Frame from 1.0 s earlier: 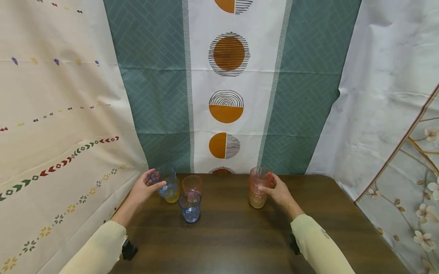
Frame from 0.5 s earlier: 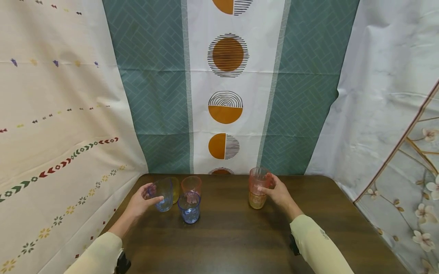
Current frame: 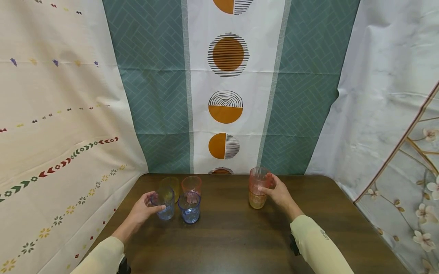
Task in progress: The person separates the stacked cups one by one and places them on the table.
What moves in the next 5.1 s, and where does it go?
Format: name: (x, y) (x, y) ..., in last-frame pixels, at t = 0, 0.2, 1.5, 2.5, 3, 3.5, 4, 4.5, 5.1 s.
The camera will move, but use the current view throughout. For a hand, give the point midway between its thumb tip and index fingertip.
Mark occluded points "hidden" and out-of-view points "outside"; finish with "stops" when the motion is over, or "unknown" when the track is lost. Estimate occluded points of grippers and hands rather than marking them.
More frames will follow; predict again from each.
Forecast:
left hand: (156, 200) (157, 202) (177, 171) (235, 165) (250, 172) (256, 175) (258, 176) (257, 176) (257, 170)

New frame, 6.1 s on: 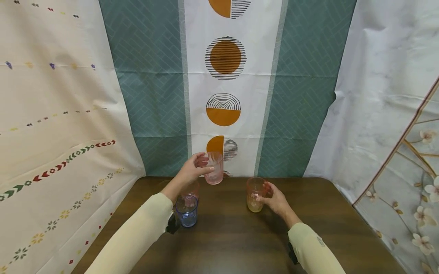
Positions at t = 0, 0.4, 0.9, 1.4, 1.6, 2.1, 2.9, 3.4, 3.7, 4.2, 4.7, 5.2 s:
translucent pink cup: (213, 168) (187, 182) (176, 206) (176, 228) (177, 235) (178, 235) (181, 233) stops
left hand: (207, 161) (180, 175) (169, 199) (172, 222) (173, 227) (173, 227) (190, 192) (216, 176) (227, 172) (238, 172) (245, 179) (252, 184)

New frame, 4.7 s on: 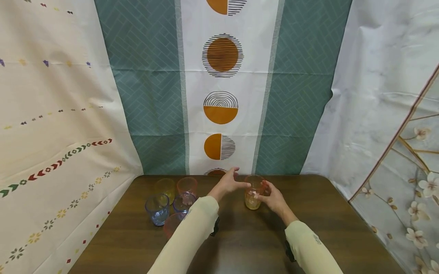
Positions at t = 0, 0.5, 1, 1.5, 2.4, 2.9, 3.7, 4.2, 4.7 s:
translucent pink cup: (254, 189) (254, 189) (254, 188) (254, 188) (252, 177) (243, 172) (206, 168) (172, 181) (147, 207)
left hand: (242, 176) (249, 182) (253, 184) (254, 183) (248, 170) (239, 165) (201, 161) (165, 173) (139, 201)

